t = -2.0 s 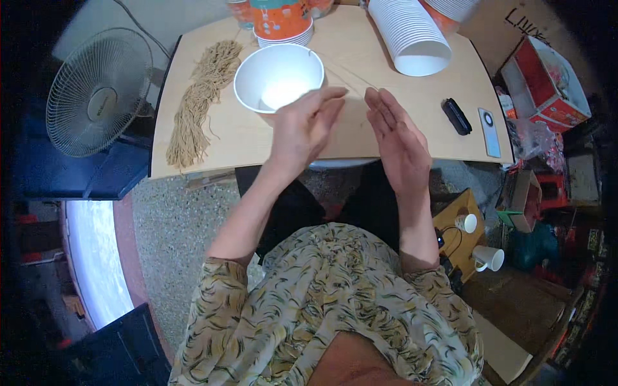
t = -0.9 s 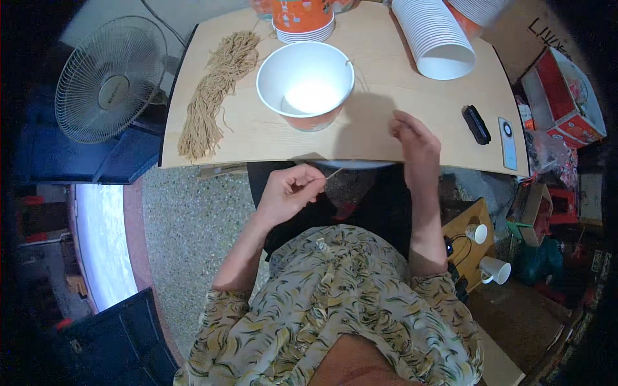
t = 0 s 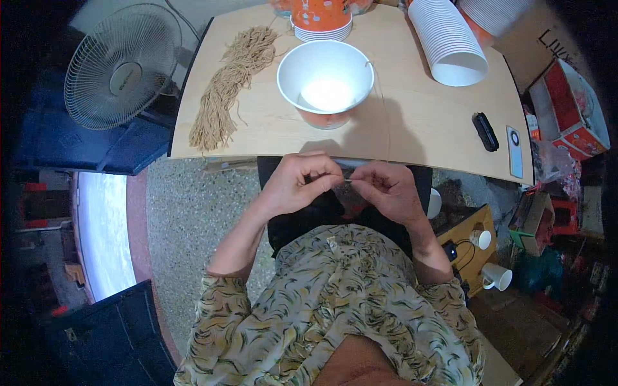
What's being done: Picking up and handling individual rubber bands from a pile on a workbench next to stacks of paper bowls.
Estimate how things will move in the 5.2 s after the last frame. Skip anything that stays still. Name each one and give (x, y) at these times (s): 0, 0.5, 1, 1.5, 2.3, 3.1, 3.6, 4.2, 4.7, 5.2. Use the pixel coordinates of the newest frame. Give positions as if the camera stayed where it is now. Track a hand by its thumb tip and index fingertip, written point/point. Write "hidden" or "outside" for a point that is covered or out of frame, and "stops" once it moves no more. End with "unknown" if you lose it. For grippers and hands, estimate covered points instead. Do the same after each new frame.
orange paper bowl with white inside: (325, 83) (323, 84) (307, 95) (315, 90) (322, 93) (329, 100) (350, 119) (359, 121) (372, 119) (376, 120)
tan elastic string: (348, 179) (408, 64) (332, 93) (330, 98) (339, 105) (313, 126) (330, 105) (351, 105) (349, 105) (352, 114)
left hand: (336, 180)/(334, 181) (277, 93)/(287, 82) (292, 94)/(296, 86) (312, 98)/(318, 79) (323, 113)/(331, 98) (311, 114)/(310, 116) (324, 111)/(328, 106) (323, 95)/(334, 90) (340, 107)/(345, 101) (342, 120)/(347, 114)
right hand: (356, 186)/(357, 184) (437, 67)/(438, 61) (336, 101)/(340, 96) (334, 109)/(341, 111) (341, 115)/(348, 117) (368, 140)/(359, 130) (347, 87)/(336, 79) (364, 70)/(363, 62) (358, 109)/(361, 106) (362, 113)/(366, 112)

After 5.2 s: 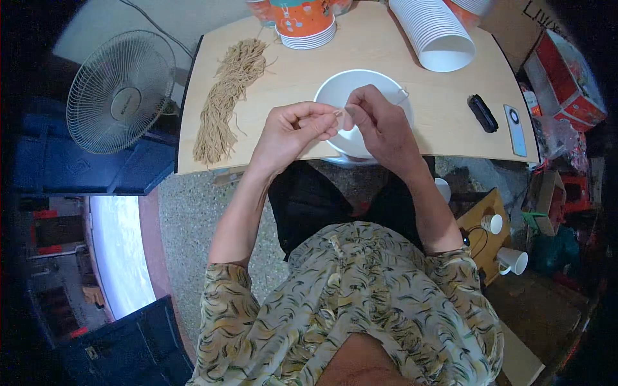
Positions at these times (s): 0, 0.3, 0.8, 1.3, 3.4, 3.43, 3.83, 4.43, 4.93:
tan elastic string: (341, 112) (341, 111) (339, 109) (336, 110) (330, 107) stops
left hand: (331, 119)/(336, 112) (329, 119)/(334, 113) (328, 118)/(333, 112) (326, 120)/(331, 112) (321, 110)/(322, 103) (321, 110)/(323, 104) (320, 109)/(323, 106) (322, 112)/(324, 108) (325, 116)/(326, 109)
right hand: (350, 109)/(354, 108) (350, 106)/(354, 104) (349, 100)/(352, 101) (345, 101)/(345, 105) (337, 117)/(338, 107) (337, 117)/(339, 108) (338, 115)/(339, 110) (332, 112)/(335, 111) (335, 107)/(334, 112)

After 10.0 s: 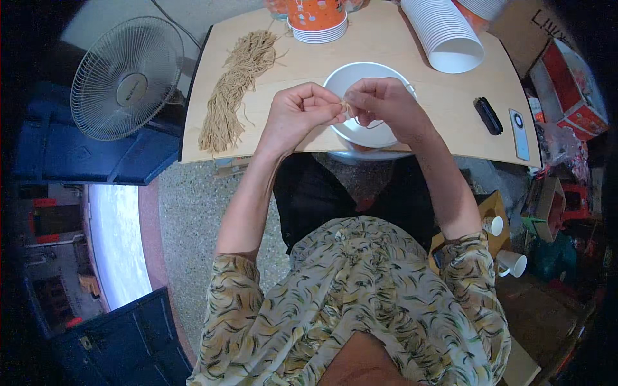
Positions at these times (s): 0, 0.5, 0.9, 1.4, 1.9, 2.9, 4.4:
orange paper bowl with white inside: (369, 106) (369, 107) (370, 106) (369, 106) (369, 107) (373, 106) outside
tan elastic string: (348, 110) (348, 107) (350, 104) (348, 104) (351, 103) (382, 113) hidden
left hand: (337, 108)/(336, 102) (338, 110)/(338, 99) (338, 109)/(337, 92) (338, 106)/(336, 90) (339, 109)/(340, 89) (363, 122)/(366, 114) outside
right hand: (351, 95)/(349, 105) (350, 96)/(349, 103) (352, 93)/(354, 103) (350, 97)/(350, 101) (354, 88)/(358, 96) (419, 106)/(408, 109) outside

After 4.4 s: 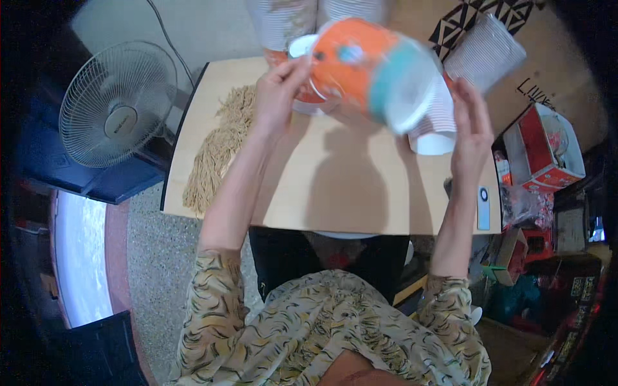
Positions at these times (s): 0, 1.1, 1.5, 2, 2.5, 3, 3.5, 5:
orange paper bowl with white inside: (372, 73) (313, 69) (312, 76) stops
orange paper bowl with white inside: (434, 144) (434, 144) (438, 140) (434, 142) (414, 172) (341, 151) stops
tan elastic string: hidden hidden hidden hidden hidden hidden (267, 198) (353, 237)
left hand: (308, 67)/(314, 63) (325, 65)/(324, 55) (433, 121)/(437, 114) (436, 127)/(435, 121) (348, 160)/(348, 158) (229, 183)/(225, 185) (326, 260)/(329, 256) (346, 233)/(344, 233)
right hand: (460, 101)/(462, 81) (411, 197)/(410, 194) (443, 137)/(434, 135) (436, 129)/(429, 132) (426, 201)/(425, 194) (360, 192)/(353, 179) (318, 239)/(306, 224) (359, 242)/(361, 237)

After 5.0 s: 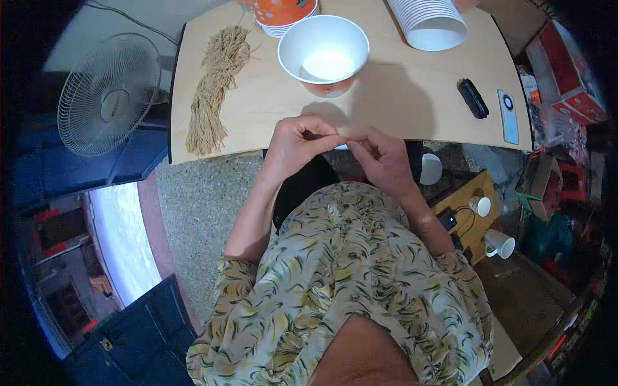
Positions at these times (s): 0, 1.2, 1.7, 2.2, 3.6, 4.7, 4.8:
orange paper bowl with white inside: (323, 55) (315, 57) (303, 76) (291, 76) (311, 65) (275, 82) (275, 83)
tan elastic string: (345, 141) (361, 140) (306, 85) (308, 90) (356, 75) (339, 68) (340, 68)
left hand: (336, 137)/(335, 139) (331, 77)/(331, 64) (296, 101)/(286, 71) (299, 102)/(296, 72) (350, 97)/(345, 78) (331, 72)/(337, 74) (331, 73)/(336, 75)
right hand: (352, 146)/(355, 140) (395, 117)/(395, 116) (313, 89)/(320, 89) (316, 91)/(326, 95) (369, 73)/(371, 72) (354, 75)/(340, 55) (353, 74)/(339, 56)

